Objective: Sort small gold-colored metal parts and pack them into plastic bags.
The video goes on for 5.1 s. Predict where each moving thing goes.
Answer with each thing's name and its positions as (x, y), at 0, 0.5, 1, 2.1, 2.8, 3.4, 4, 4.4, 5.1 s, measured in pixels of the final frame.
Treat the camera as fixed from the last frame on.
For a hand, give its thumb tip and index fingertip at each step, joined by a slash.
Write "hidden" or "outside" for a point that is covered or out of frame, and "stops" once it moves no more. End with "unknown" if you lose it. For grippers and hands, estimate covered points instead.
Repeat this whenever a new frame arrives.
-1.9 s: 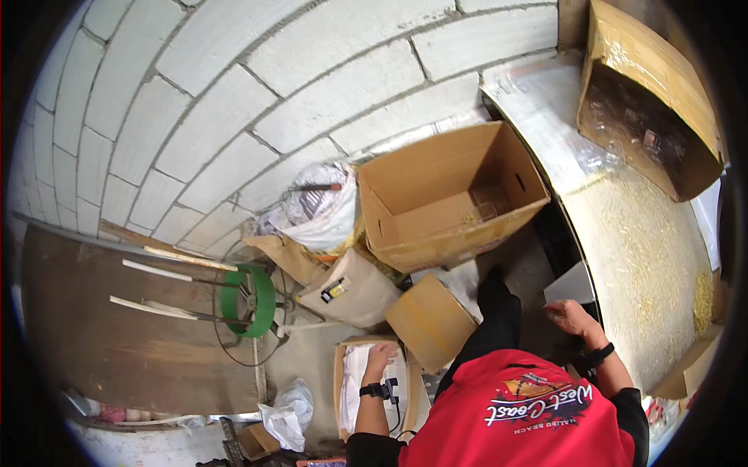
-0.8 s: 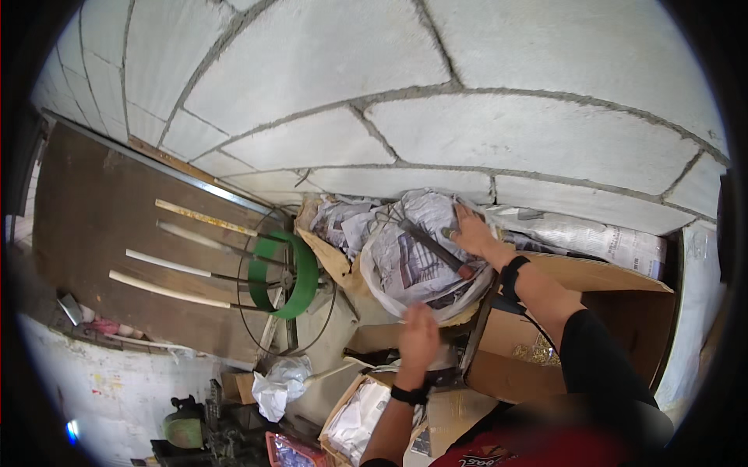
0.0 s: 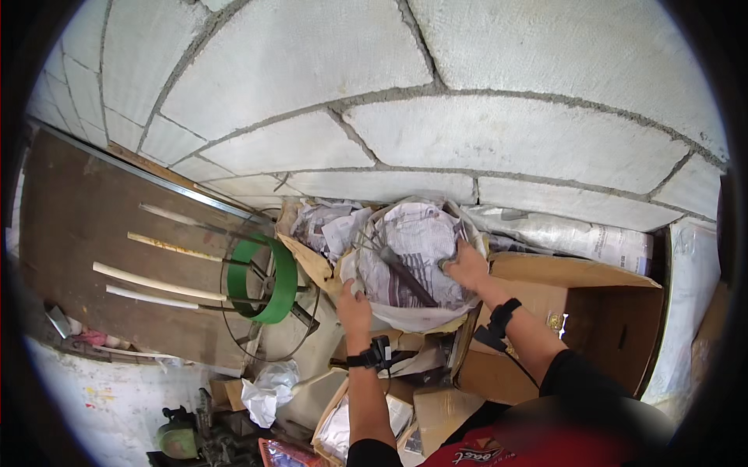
hand rake with dark handle: (401, 271) (401, 271) (401, 271) (401, 271) (401, 271) (401, 271) (399, 267) (406, 242) (406, 257)
white woven sack with newspaper: (414, 265) (415, 265) (418, 264) (418, 269) (416, 268) (431, 268) (421, 264) (412, 266) (415, 265)
left hand: (363, 293)/(357, 281) (435, 223)/(424, 215) (438, 246)/(436, 234) (454, 249)/(453, 234) (453, 237)/(447, 224) (387, 223)/(383, 219) (360, 202)/(359, 206) (331, 239)/(329, 234) (350, 276)/(343, 273)
right hand: (448, 266)/(460, 243) (463, 247)/(469, 231) (461, 221)/(460, 218) (437, 210)/(439, 211) (446, 224)/(441, 215) (417, 274)/(408, 252) (419, 301)/(410, 270) (434, 280)/(426, 247) (441, 285)/(427, 259)

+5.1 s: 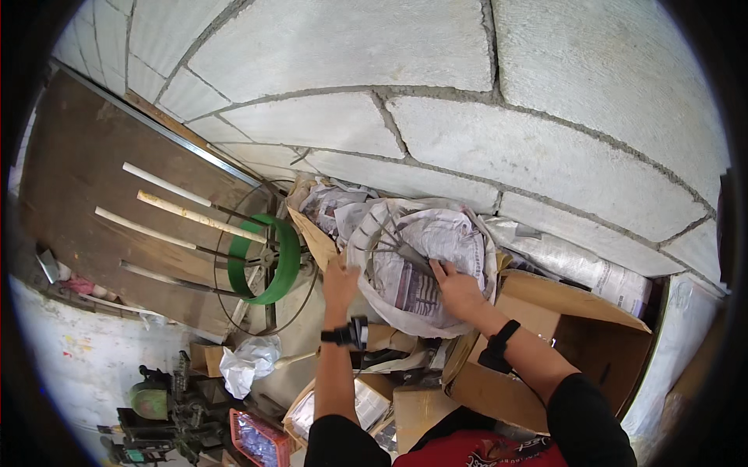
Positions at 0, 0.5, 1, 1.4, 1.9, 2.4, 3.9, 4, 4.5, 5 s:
left hand: (351, 266)/(344, 263) (353, 281)/(356, 280) (389, 325)/(384, 308) (544, 322)/(547, 312) (612, 442)/(613, 439) unknown
right hand: (443, 292)/(434, 263) (443, 281)/(432, 247) (489, 310)/(487, 273) (574, 398)/(578, 390) outside unknown

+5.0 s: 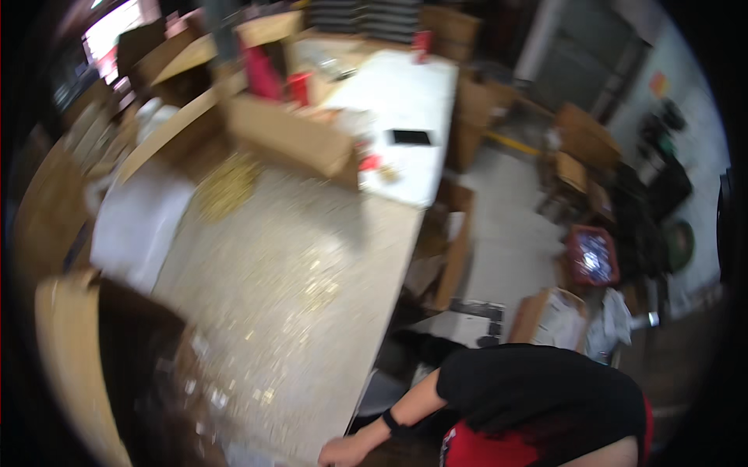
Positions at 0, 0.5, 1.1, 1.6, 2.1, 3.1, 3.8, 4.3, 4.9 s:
small clear plastic container: hidden hidden (396, 385) (421, 423) (399, 417) (410, 388) (410, 394) (407, 388) (410, 385)
left hand: outside (265, 382)/(244, 376) (372, 392)/(375, 376) (412, 434)/(405, 420) (385, 424)/(387, 413) (384, 391)/(393, 378) (400, 396)/(398, 388) (382, 391)/(391, 381) (391, 387)/(398, 376)
right hand: outside/(327, 466) (368, 417)/(362, 413) (397, 375)/(386, 369) (422, 409)/(417, 404) (383, 308)/(378, 279) (396, 378)/(374, 381) (362, 370)/(345, 362) (312, 382)/(292, 366) (415, 377)/(397, 390)

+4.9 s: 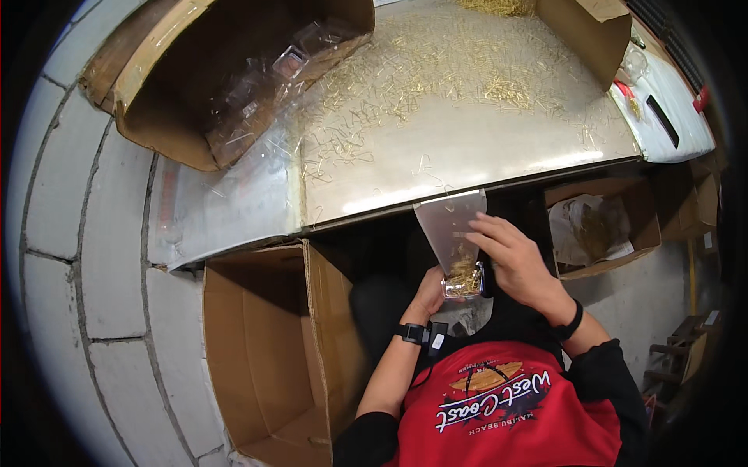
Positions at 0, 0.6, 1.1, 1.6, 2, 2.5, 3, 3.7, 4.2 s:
small clear plastic container: (462, 281) (449, 295) (449, 292) (445, 286) (432, 290) (442, 288) (437, 305) (393, 287) (256, 311)
left hand: (449, 259)/(465, 262) (442, 274)/(455, 275) (436, 261)/(454, 258) (452, 309)/(440, 268) (445, 302)/(432, 270) (439, 299)/(436, 272) (411, 282)/(434, 275) (346, 266)/(381, 261) (233, 311)/(246, 301)
right hand: (496, 251)/(472, 233) (481, 279)/(474, 254) (468, 291)/(452, 263) (482, 282)/(475, 248) (467, 304)/(449, 281) (490, 283)/(474, 254) (450, 322)/(437, 285) (481, 285)/(468, 255) (459, 274)/(430, 259)

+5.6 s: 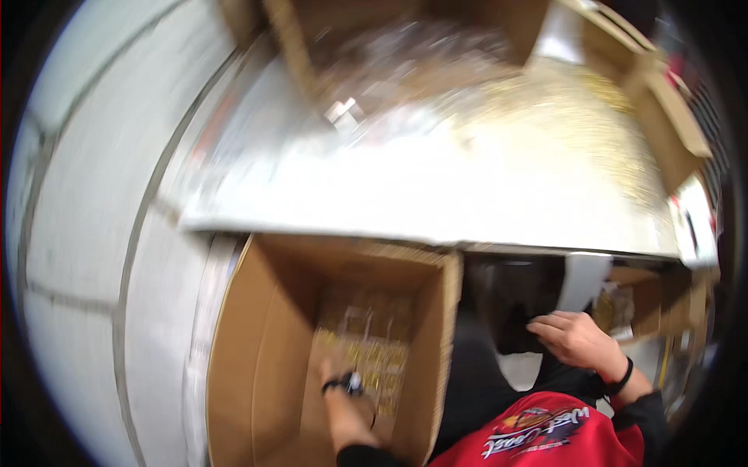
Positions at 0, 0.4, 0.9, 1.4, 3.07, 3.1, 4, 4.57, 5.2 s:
small clear plastic container: hidden hidden (429, 102) (512, 245) (522, 342) (522, 341) (530, 338) (530, 347) (542, 354)
left hand: (336, 350)/(342, 350) (279, 313)/(284, 314) (431, 114)/(419, 97) (507, 226)/(492, 206) (517, 324)/(521, 322) (515, 323)/(520, 322) (519, 315)/(527, 316) (524, 322)/(531, 329) (538, 320)/(547, 326)
right hand: (551, 338)/(542, 323) (529, 195)/(526, 167) (564, 199)/(558, 172) (564, 202)/(564, 174) (604, 218)/(603, 195) (600, 202)/(598, 180) (548, 228)/(543, 198) (585, 333)/(582, 321) (565, 359)/(568, 342)

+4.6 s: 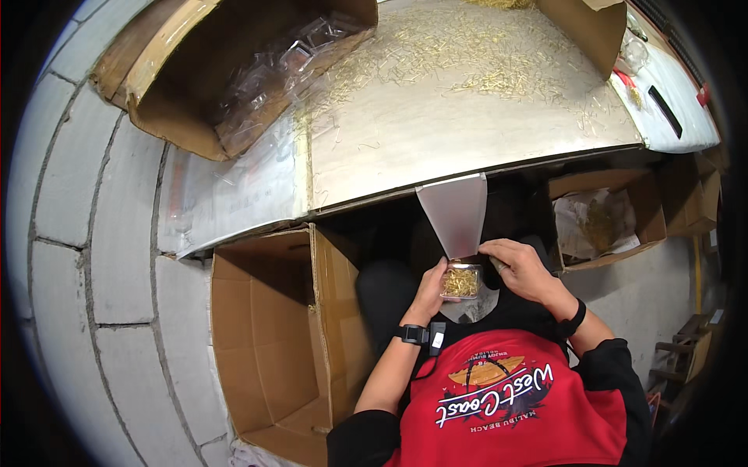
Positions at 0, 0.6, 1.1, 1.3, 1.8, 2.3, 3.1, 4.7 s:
small clear plastic container: (460, 281) (443, 288) (460, 296) (460, 296) (448, 273) (442, 286) (439, 280) (426, 275)
left hand: (443, 258)/(460, 263) (421, 256)/(446, 259) (436, 268)/(455, 270) (437, 271)/(458, 276) (423, 261)/(438, 251) (423, 262)/(439, 253) (414, 264)/(432, 255) (403, 270)/(419, 258)
right hand: (498, 261)/(484, 249) (458, 292)/(437, 275) (457, 273)/(454, 268) (455, 269)/(451, 267) (463, 278)/(456, 244) (451, 280)/(430, 254) (454, 279)/(438, 246) (437, 293)/(423, 282)

